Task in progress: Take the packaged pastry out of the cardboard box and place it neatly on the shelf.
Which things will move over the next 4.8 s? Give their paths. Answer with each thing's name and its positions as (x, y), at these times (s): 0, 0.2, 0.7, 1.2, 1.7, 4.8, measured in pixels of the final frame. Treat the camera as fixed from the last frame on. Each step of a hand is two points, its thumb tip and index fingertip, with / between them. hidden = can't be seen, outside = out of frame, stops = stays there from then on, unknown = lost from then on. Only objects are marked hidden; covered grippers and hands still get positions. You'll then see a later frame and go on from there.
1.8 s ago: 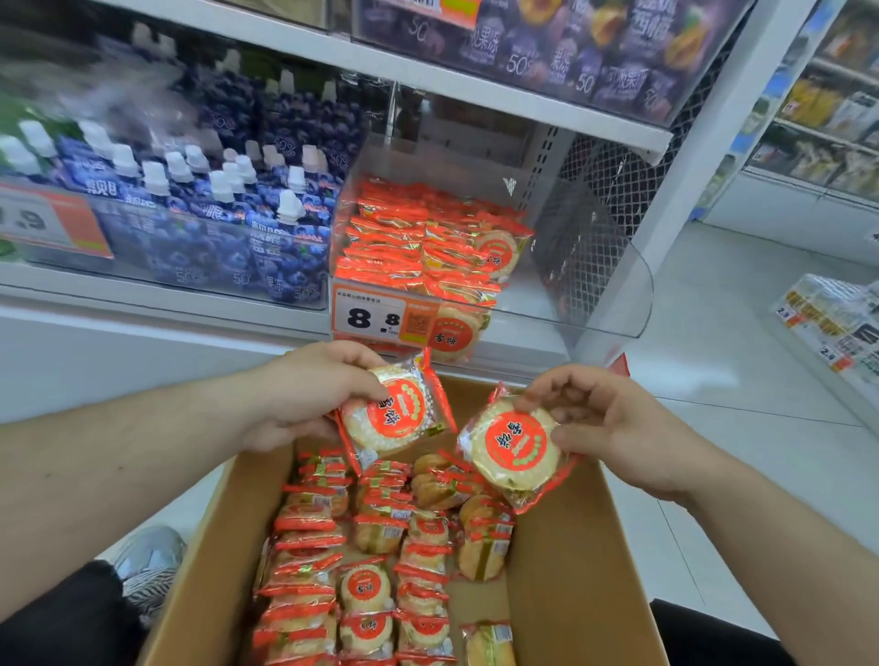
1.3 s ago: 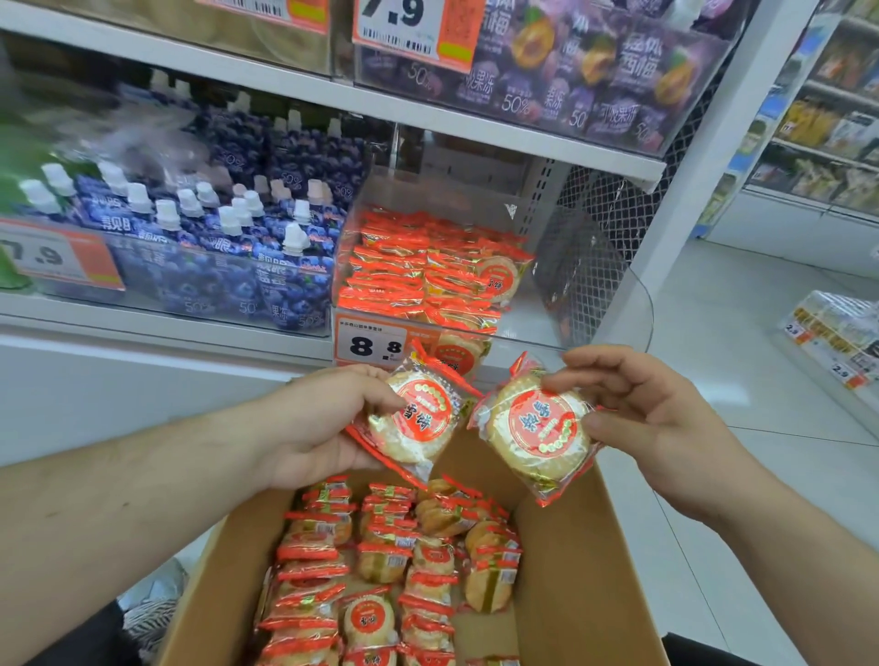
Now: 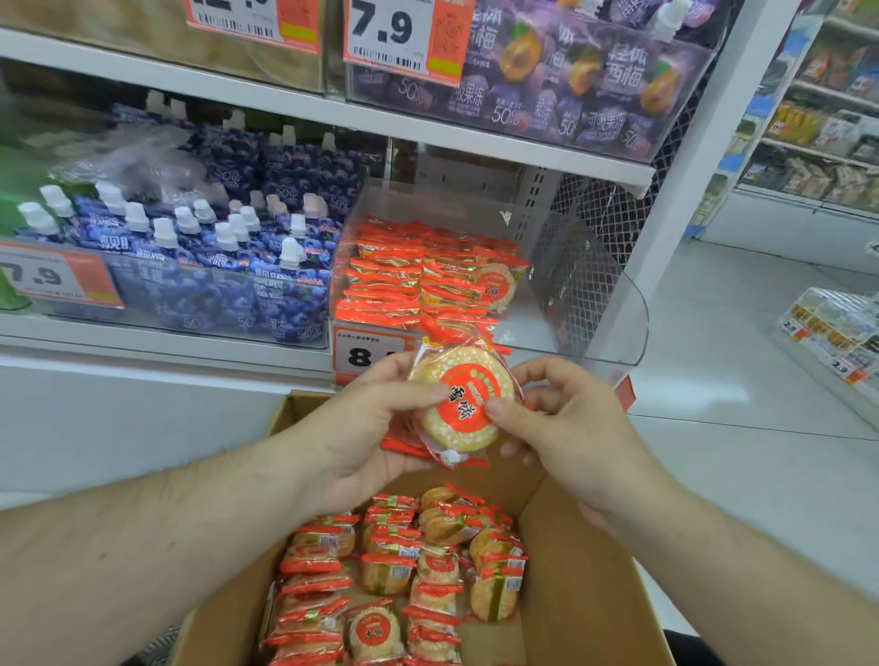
red-trimmed round rice cracker packet: (409, 433) (415, 426) (437, 387) hidden hidden hidden
red-trimmed round rice cracker packet: (463, 395) (474, 410) (473, 406) (534, 290) (502, 293) (497, 301)
left hand: (453, 394)/(458, 362) (447, 384)/(460, 376) (487, 441)/(475, 363) (411, 392)/(426, 334) (403, 388)/(424, 334) (378, 509)/(403, 465)
right hand: (483, 400)/(500, 386) (490, 396)/(494, 373) (473, 421)/(479, 351) (533, 295)/(537, 268) (494, 294)/(540, 262) outside/(462, 638)

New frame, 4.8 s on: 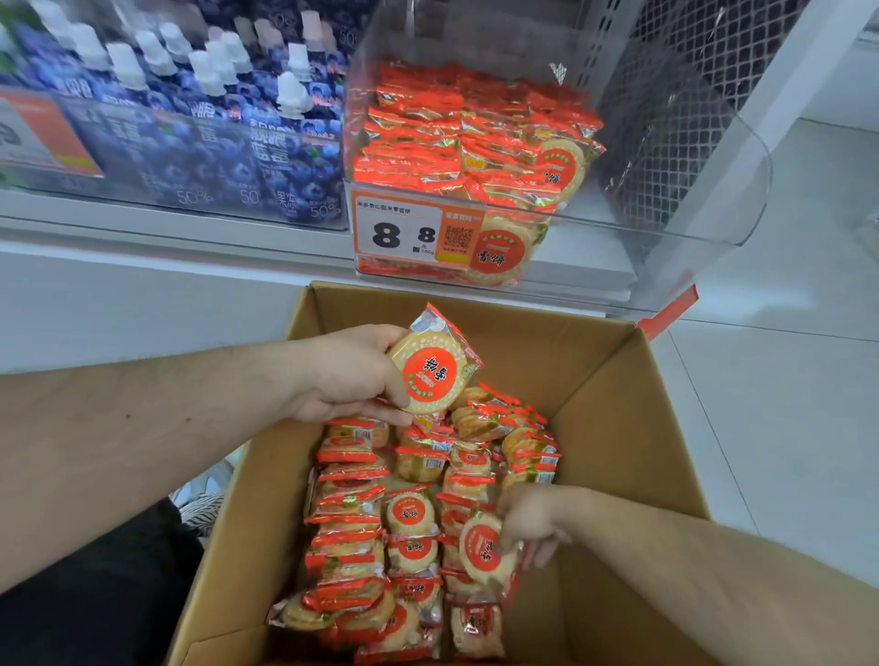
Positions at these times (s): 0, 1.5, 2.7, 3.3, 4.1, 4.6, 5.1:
red-trimmed round rice cracker packet: (430, 368) (461, 369) hidden hidden hidden hidden hidden
red-trimmed round rice cracker packet: (486, 549) (514, 364) (652, 172) (563, 185) stops
left hand: (414, 408)/(440, 362) (499, 258)/(505, 313) (514, 248)/(511, 175) (445, 296)/(474, 205) (461, 382)/(485, 359) unknown
right hand: (496, 551)/(495, 523) (529, 392)/(514, 344) (649, 199)/(671, 154) (552, 195)/(568, 191) (534, 269)/(526, 261) (468, 473)/(478, 468) (489, 452)/(480, 456)

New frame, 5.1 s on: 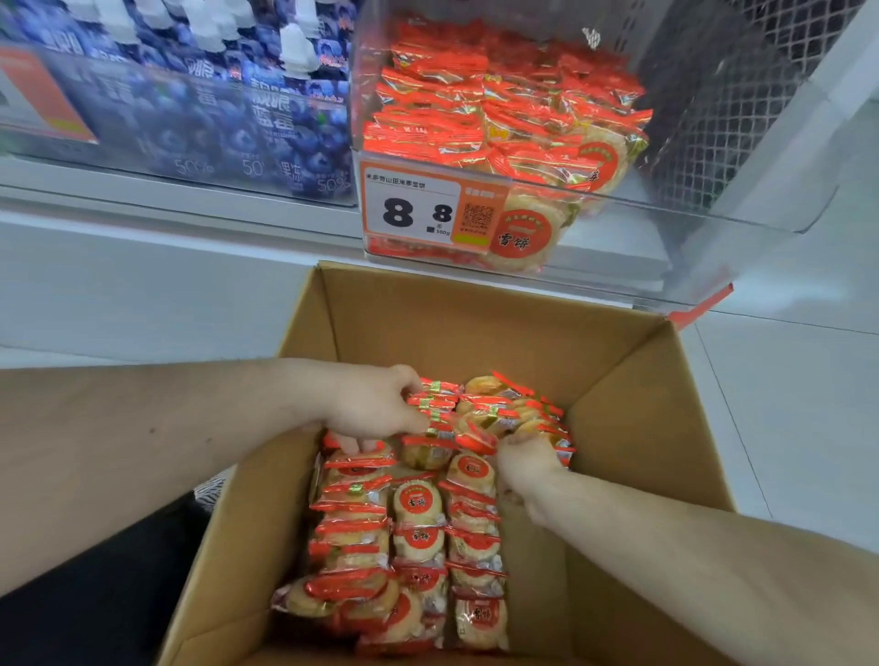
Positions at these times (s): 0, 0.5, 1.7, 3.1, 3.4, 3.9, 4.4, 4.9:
red-trimmed round rice cracker packet: hidden (420, 356) (471, 344) hidden hidden hidden hidden hidden
red-trimmed round rice cracker packet: (478, 437) (482, 417) (533, 363) (611, 179) (594, 185) stops
red-trimmed round rice cracker packet: (471, 474) (471, 474) (471, 474) (471, 474) (471, 474) (471, 474) (471, 474) (473, 493)
left hand: (428, 410)/(414, 384) (400, 380)/(413, 318) (456, 419)/(501, 356) (467, 281)/(500, 159) (466, 283)/(497, 163) (485, 323)/(535, 256) (437, 449)/(454, 423) (417, 432)/(431, 401)
right hand: (501, 446)/(491, 451) (495, 421)/(487, 401) (536, 431)/(542, 400) (601, 191)/(636, 149) (582, 179)/(662, 118) (674, 125)/(698, 48) (487, 467)/(498, 468) (498, 496)/(492, 494)

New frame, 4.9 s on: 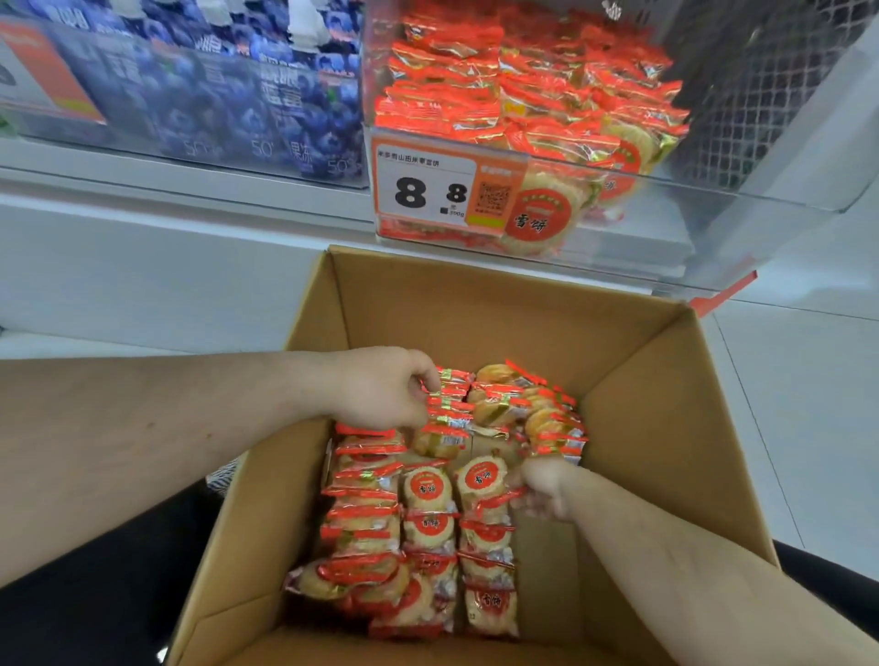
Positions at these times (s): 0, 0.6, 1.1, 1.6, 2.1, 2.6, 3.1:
red-trimmed round rice cracker packet: hidden (433, 392) (420, 392) (472, 369) (501, 323) (559, 254) hidden
red-trimmed round rice cracker packet: (483, 481) (485, 495) (497, 487) (565, 392) (554, 354) (650, 268) (668, 158)
left hand: (428, 419)/(443, 388) (436, 401)/(463, 354) (408, 404)/(451, 352) (451, 390)/(509, 317) (535, 388)/(603, 246) (575, 312)/(680, 98) (483, 291)/(546, 161)
right hand: (509, 485)/(503, 482) (494, 475)/(499, 477) (507, 495)/(523, 483) (577, 423)/(540, 393) (543, 386)/(574, 343) (631, 318)/(645, 199) (676, 187)/(673, 122)

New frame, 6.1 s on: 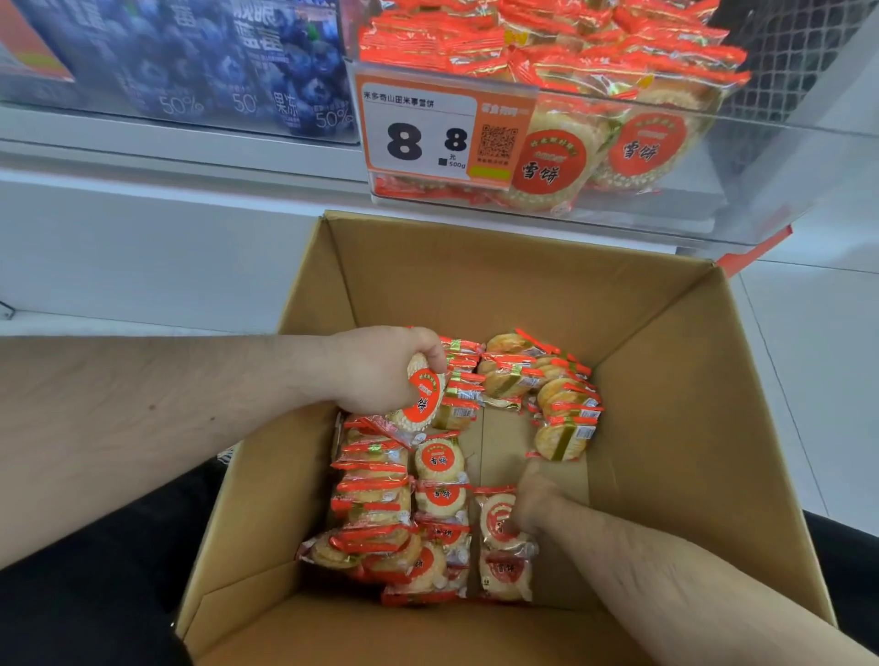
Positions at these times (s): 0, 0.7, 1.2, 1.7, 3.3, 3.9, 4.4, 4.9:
red-trimmed round rice cracker packet: (420, 395) (478, 343) (490, 258) hidden hidden hidden hidden hidden
red-trimmed round rice cracker packet: (503, 520) (559, 345) (547, 297) outside (658, 169) stops
red-trimmed round rice cracker packet: (505, 573) (505, 573) (505, 573) (505, 573) (505, 573) (505, 573) (500, 516) (559, 425)
left hand: (415, 389)/(444, 370) (464, 379)/(504, 212) (523, 321)/(551, 136) (495, 217)/outside (479, 238)/(546, 114) unknown
right hand: (510, 510)/(526, 479) (573, 373)/(550, 331) (560, 323)/(584, 239) outside outside unknown

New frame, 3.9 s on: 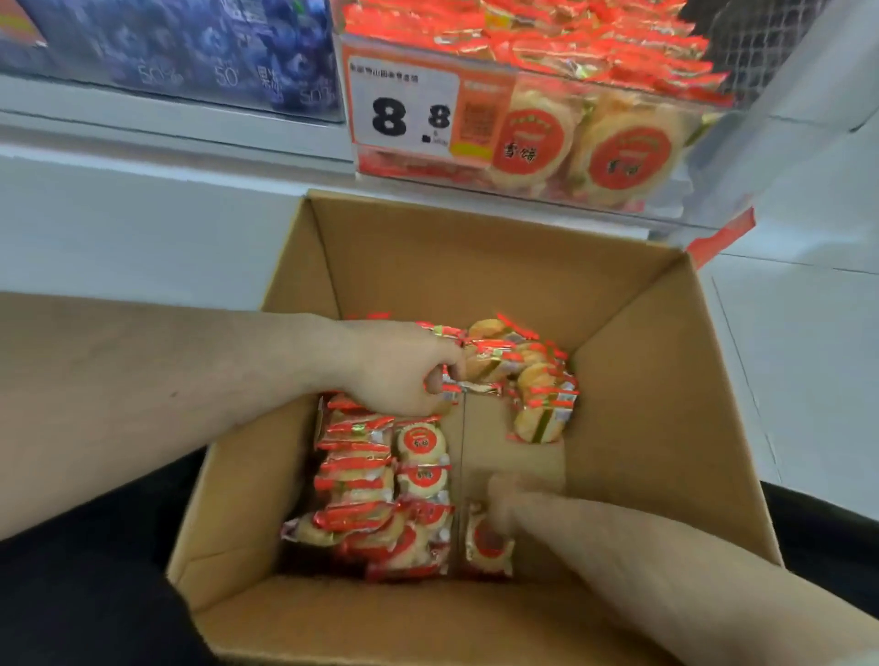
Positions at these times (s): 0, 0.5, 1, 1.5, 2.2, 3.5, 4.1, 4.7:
red-trimmed round rice cracker packet: hidden hidden (443, 343) (435, 342) (479, 213) (551, 78) hidden hidden
red-trimmed round rice cracker packet: (488, 542) (480, 492) (537, 400) (554, 433) (738, 220) hidden outside outside

